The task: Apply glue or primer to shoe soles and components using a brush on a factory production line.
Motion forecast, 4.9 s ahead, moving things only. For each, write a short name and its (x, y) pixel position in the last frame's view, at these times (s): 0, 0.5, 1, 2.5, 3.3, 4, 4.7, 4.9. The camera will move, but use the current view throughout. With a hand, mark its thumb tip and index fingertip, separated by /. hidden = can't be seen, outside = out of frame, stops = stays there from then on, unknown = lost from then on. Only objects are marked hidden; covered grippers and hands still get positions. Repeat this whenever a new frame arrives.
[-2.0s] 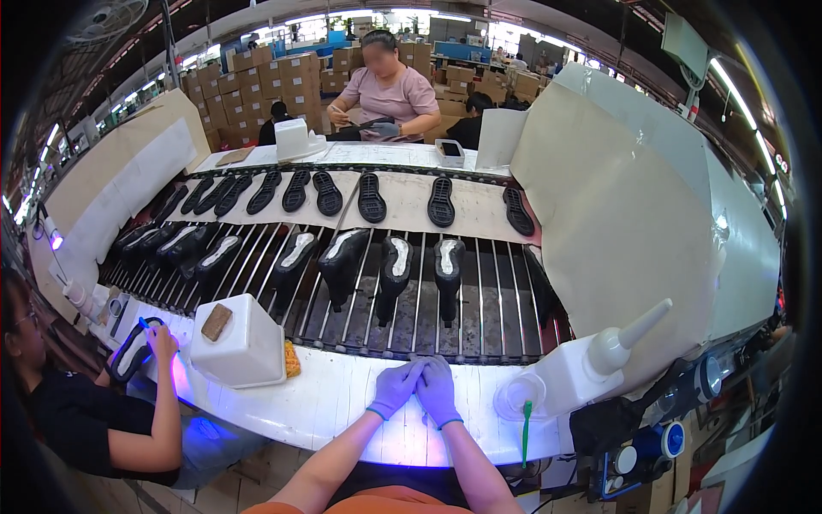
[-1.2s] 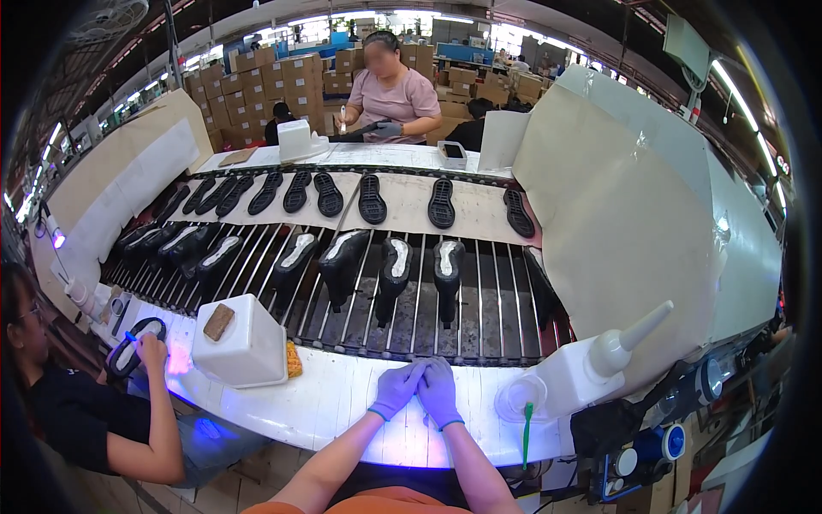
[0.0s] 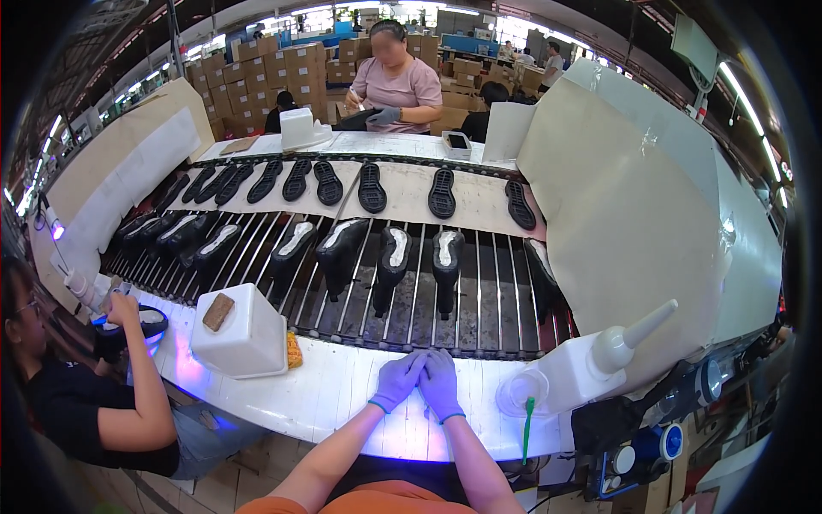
right hand: (420, 367)/(422, 359) (423, 367)/(423, 359) (423, 367)/(423, 360) (437, 350)/(435, 344) (601, 280)/(605, 287) (594, 272)/(606, 283) (564, 286)/(588, 279) (561, 286)/(584, 279)

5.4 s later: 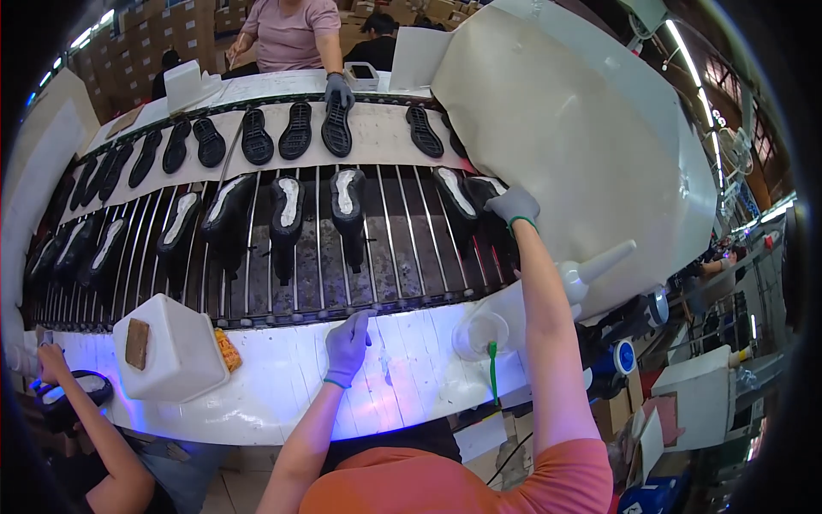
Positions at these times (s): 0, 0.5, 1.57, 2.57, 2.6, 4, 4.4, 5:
black boot with white underside: (489, 206) (375, 297) (354, 400) (396, 405) stops
green glue brush: (493, 369) (493, 369) (489, 342) (439, 415) (432, 425) (431, 405) (431, 346) (429, 404)
left hand: (363, 316)/(371, 314) (394, 319)/(374, 295) (383, 412)/(361, 383) (407, 407)/(369, 398) (409, 407)/(370, 397) (408, 408)/(385, 408) stops
right hand: (491, 206)/(508, 201) (469, 321)/(468, 258) (498, 355)/(505, 354) (462, 418)/(454, 403) (450, 433)/(443, 413) (452, 408)/(444, 404) (450, 359)/(448, 351) (446, 420)/(438, 409)

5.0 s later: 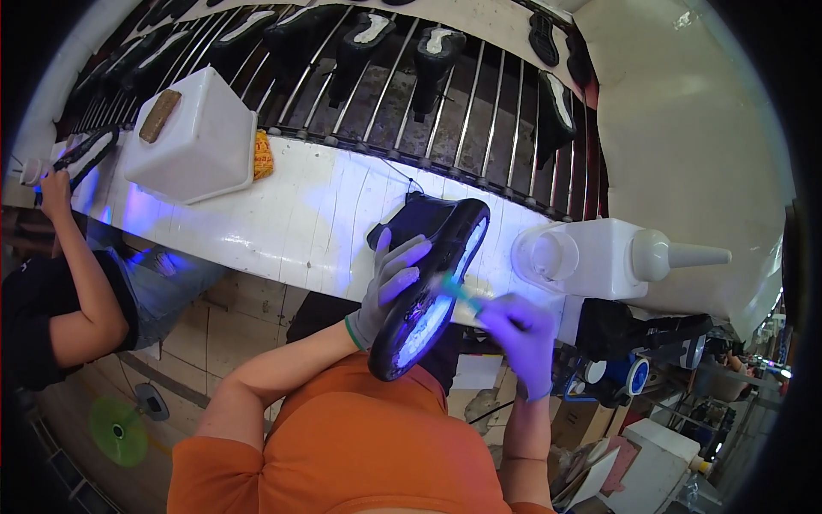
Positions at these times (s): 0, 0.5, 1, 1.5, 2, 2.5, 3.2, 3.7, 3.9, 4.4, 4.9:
black boot with white underside: (429, 280) (427, 276) (428, 279) (426, 307) (445, 286) (453, 261) (459, 288) (450, 237) (430, 203) (407, 280) (416, 284)
green glue brush: (464, 297) (417, 372) (459, 327) (479, 297) (487, 316) (546, 279) (539, 303) (477, 276) (553, 243) (543, 272) (559, 274)
left hand: (438, 294)/(416, 272) (436, 293)/(419, 264) (440, 295)/(430, 266) (446, 308)/(457, 253) (431, 343)/(487, 260) (424, 316)/(453, 274) (425, 342)/(495, 278) (418, 287)/(452, 246) (415, 224)/(427, 195) (391, 222)/(428, 250) (399, 235)/(424, 254)
right hand: (471, 328)/(468, 309) (449, 376)/(447, 357) (463, 356)/(461, 337) (492, 331)/(494, 306) (513, 333)/(524, 307) (541, 313)/(551, 287) (559, 328)/(575, 297) (521, 293)/(519, 269) (559, 282)/(566, 261) (546, 294)/(551, 290) (559, 288)/(550, 273)

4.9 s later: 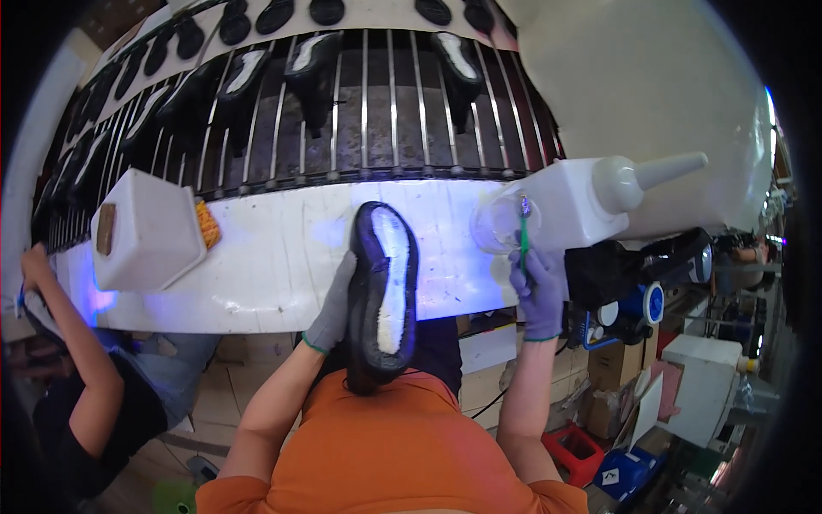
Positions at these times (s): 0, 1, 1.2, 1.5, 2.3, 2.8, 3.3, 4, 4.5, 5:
black boot with white underside: (383, 293) (394, 301) stops
green glue brush: (524, 235) (417, 258) (410, 239) (402, 214) (401, 199) (418, 238) (408, 223) (435, 306) (440, 338) (446, 323)
left hand: (349, 254)/(384, 262) (361, 251)/(392, 250) (364, 253)/(396, 253) (363, 253)/(398, 255) (366, 254)/(395, 255) (370, 255)/(398, 255) (365, 253)/(397, 255) (367, 255)/(397, 249) (372, 256)/(399, 254) (372, 239)/(402, 246)
right hand: (528, 250)/(515, 237) (445, 270)/(440, 255) (437, 253)/(434, 240) (427, 226)/(427, 218) (424, 203)/(421, 200) (443, 240)/(436, 232) (437, 231)/(433, 221) (463, 305)/(452, 296) (470, 323)/(459, 315) (476, 320)/(464, 306)

